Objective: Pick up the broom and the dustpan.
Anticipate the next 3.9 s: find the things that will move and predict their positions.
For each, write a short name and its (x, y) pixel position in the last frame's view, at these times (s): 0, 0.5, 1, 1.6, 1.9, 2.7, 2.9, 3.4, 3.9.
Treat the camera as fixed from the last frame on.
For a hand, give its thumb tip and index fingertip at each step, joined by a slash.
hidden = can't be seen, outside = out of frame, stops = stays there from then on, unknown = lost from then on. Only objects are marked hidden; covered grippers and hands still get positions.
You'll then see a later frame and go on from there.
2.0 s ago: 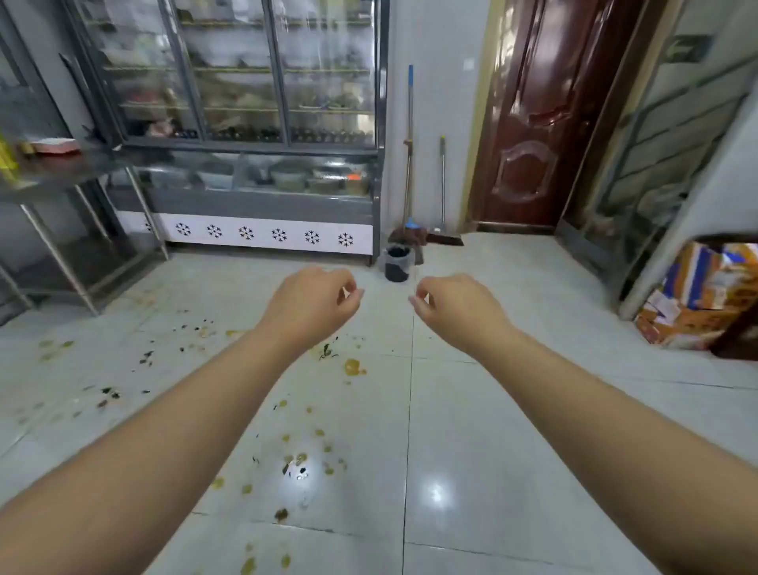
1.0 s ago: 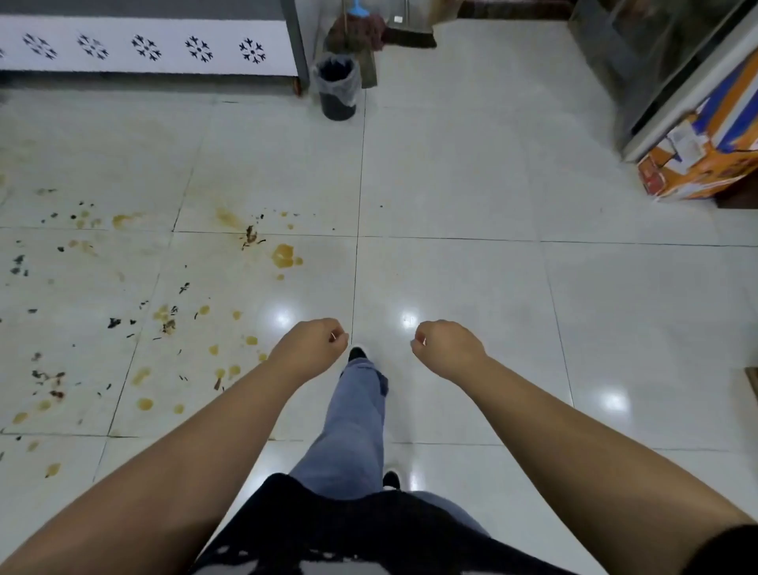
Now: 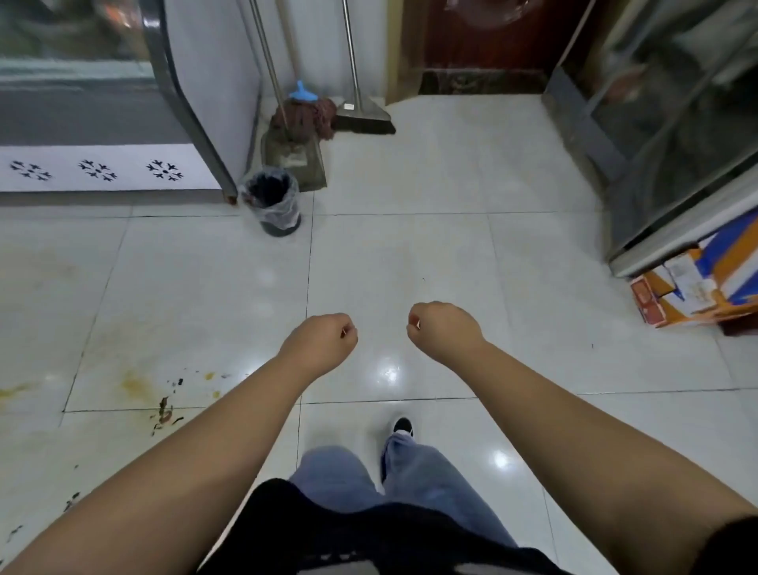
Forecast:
broom with gray and yellow grip: (354, 69) (354, 69) (354, 69) (354, 69) (354, 69) (345, 67) (345, 78) (337, 79) (318, 108)
left hand: (348, 325)/(349, 337) (362, 125)/(359, 137) (372, 7)/(369, 22) outside outside outside outside outside outside
right hand: (415, 316)/(414, 317) (405, 121)/(406, 131) (404, 8)/(403, 21) outside outside outside outside outside outside

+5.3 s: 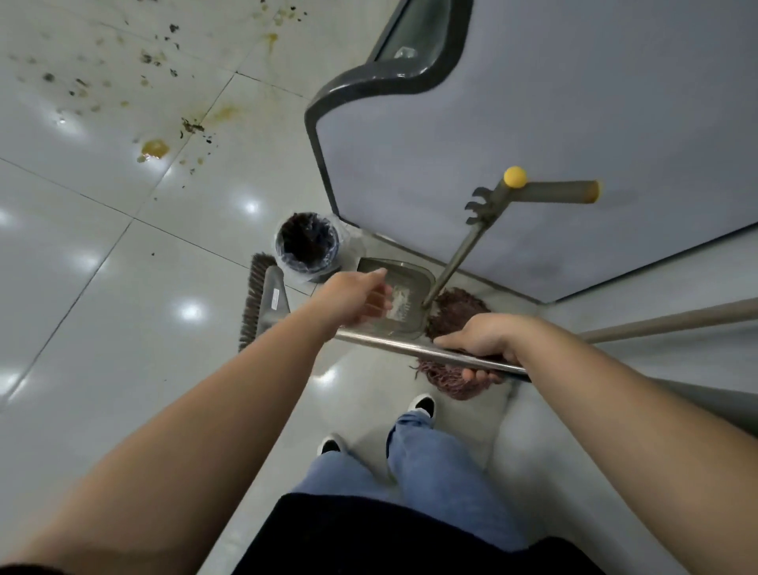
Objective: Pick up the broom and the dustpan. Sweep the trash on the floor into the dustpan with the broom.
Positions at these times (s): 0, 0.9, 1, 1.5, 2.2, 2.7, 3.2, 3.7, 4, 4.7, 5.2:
broom with gray and yellow grip: (409, 349) (507, 317) (513, 312) (499, 305) (434, 376) (422, 415) (386, 418) (324, 504) (335, 508) (252, 396) (219, 310)
long-handled gray dustpan: (398, 299) (401, 300) (381, 313) (354, 356) (342, 373) (317, 366) (286, 387) (304, 385) (301, 388) (221, 381) (148, 298)
left hand: (383, 269)/(393, 298) (524, 183)/(507, 141) (505, 178)/(480, 133) (408, 187)/(385, 132) (341, 302)/(285, 278) (215, 334)/(180, 355) (49, 461)/(46, 466) (92, 449)/(116, 488) (52, 435)/(110, 475) outside outside
right hand: (431, 341)/(454, 370) (544, 296)/(591, 320) (551, 292)/(598, 314) (530, 294)/(585, 298) (416, 412)/(452, 404) (401, 489)/(443, 497) (329, 498)/(369, 482) outside outside (152, 485)/(148, 514) (141, 326)/(138, 348)

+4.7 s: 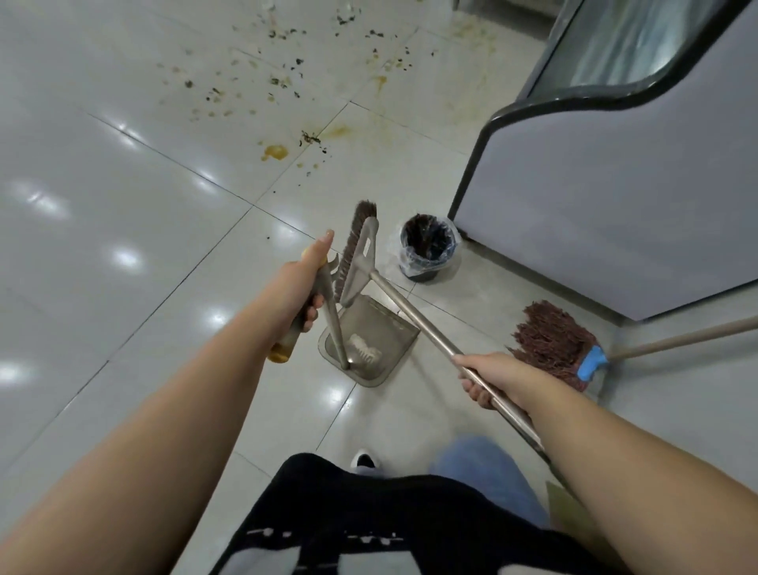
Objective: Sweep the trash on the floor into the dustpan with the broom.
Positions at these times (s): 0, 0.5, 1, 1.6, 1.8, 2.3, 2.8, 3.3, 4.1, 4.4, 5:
broom with gray and yellow grip: (438, 339) (393, 236) (375, 132) (330, 66) (314, 56) (283, 64) (270, 76) (250, 89) (315, 26) (320, 3) (312, 1)
long-handled gray dustpan: (366, 341) (315, 181) (299, 80) (257, 14) outside outside outside outside outside outside outside
dark scraps of trash: (310, 140) (310, 140) (310, 140) (310, 140) (310, 140) (310, 140) (310, 140) (310, 140) (310, 140) (308, 95) outside
left hand: (333, 230)/(331, 283) (270, 96)/(280, 151) (246, 8)/(252, 55) outside/(214, 13) outside/(206, 4) outside outside/(178, 3) outside/(177, 13) outside outside outside
right hand: (450, 360)/(461, 376) (407, 248)/(413, 262) (383, 147)/(395, 154) (344, 83)/(348, 79) (326, 65)/(331, 57) (293, 66)/(295, 55) (277, 80)/(283, 68) (258, 95)/(264, 83) (325, 28)/(330, 20) (327, 6)/outside (317, 3)/outside

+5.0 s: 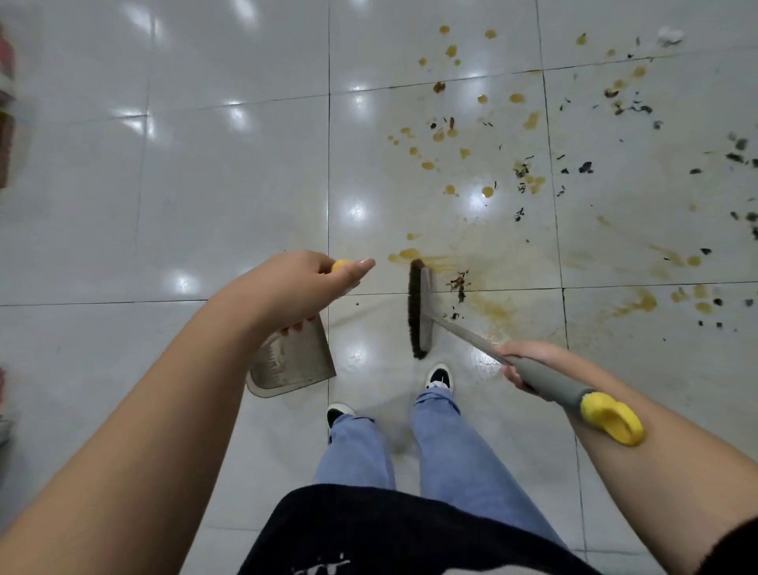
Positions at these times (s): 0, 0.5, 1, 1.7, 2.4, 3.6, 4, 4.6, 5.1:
broom with gray and yellow grip: (483, 345) (533, 362) (579, 306) (562, 346) (509, 299) outside outside (446, 15) outside
long-handled gray dustpan: (289, 358) (315, 368) (415, 319) (379, 151) (459, 123) outside outside outside outside
dark scraps of trash: (458, 285) (480, 292) (524, 218) stops
left hand: (373, 258)/(347, 297) (417, 270)/(373, 308) (386, 135)/(369, 191) outside/(396, 70) outside/(463, 38) outside outside outside outside
right hand: (491, 351)/(502, 362) (539, 368)/(540, 374) (593, 316)/(585, 320) (561, 355)/(560, 363) (502, 303)/(496, 296) (391, 7)/outside outside (440, 19)/(430, 30) outside

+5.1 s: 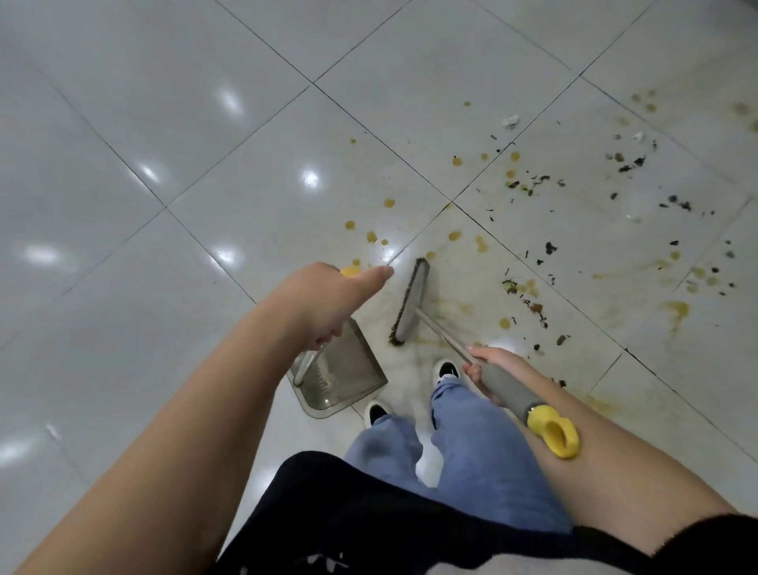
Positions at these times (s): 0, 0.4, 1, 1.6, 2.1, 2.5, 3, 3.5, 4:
broom with gray and yellow grip: (463, 352) (539, 356) (652, 339) (691, 385) (661, 357) (672, 440) (668, 289) (653, 348) (680, 362)
long-handled gray dustpan: (336, 371) (401, 338) (649, 221) (724, 212) (723, 219) (714, 236) (719, 223) (702, 211) (735, 224)
dark scraps of trash: (539, 314) (539, 314) (539, 314) (610, 377) (685, 361) (660, 383) (621, 382) (595, 381) (595, 381)
left hand: (390, 269)/(343, 308) (439, 199)/(392, 244) (704, 159)/(645, 181) outside/(754, 180) outside/(756, 190) outside/(751, 218) outside/(699, 163) outside/(661, 145) outside/(721, 193)
right hand: (465, 349)/(465, 361) (546, 353)/(541, 360) (650, 339)/(656, 352) (697, 391)/(693, 399) (670, 355)/(667, 358) (681, 450)/(673, 453) (667, 285)/(677, 292) (669, 358)/(649, 359) (696, 370)/(674, 368)

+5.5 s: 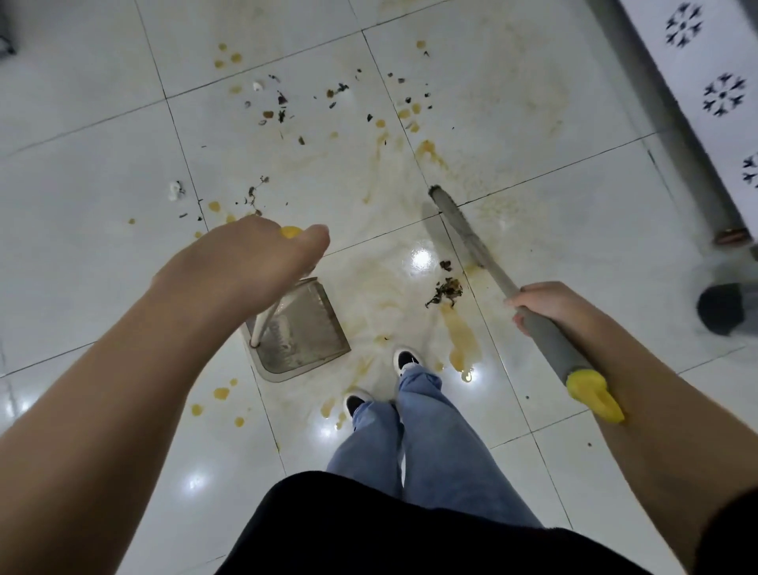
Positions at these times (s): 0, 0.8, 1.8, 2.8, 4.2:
broom with gray and yellow grip: (505, 285) (542, 311) (398, 231) (21, 301) (2, 203)
long-handled gray dustpan: (295, 333) (310, 310) (227, 364) outside outside
left hand: (323, 232)/(284, 275) (349, 199)/(310, 245) (36, 323)/(64, 383) outside outside
right hand: (506, 304)/(510, 306) (557, 341)/(548, 328) (403, 236)/(399, 238) (30, 300)/(25, 307) (5, 203)/(12, 214)

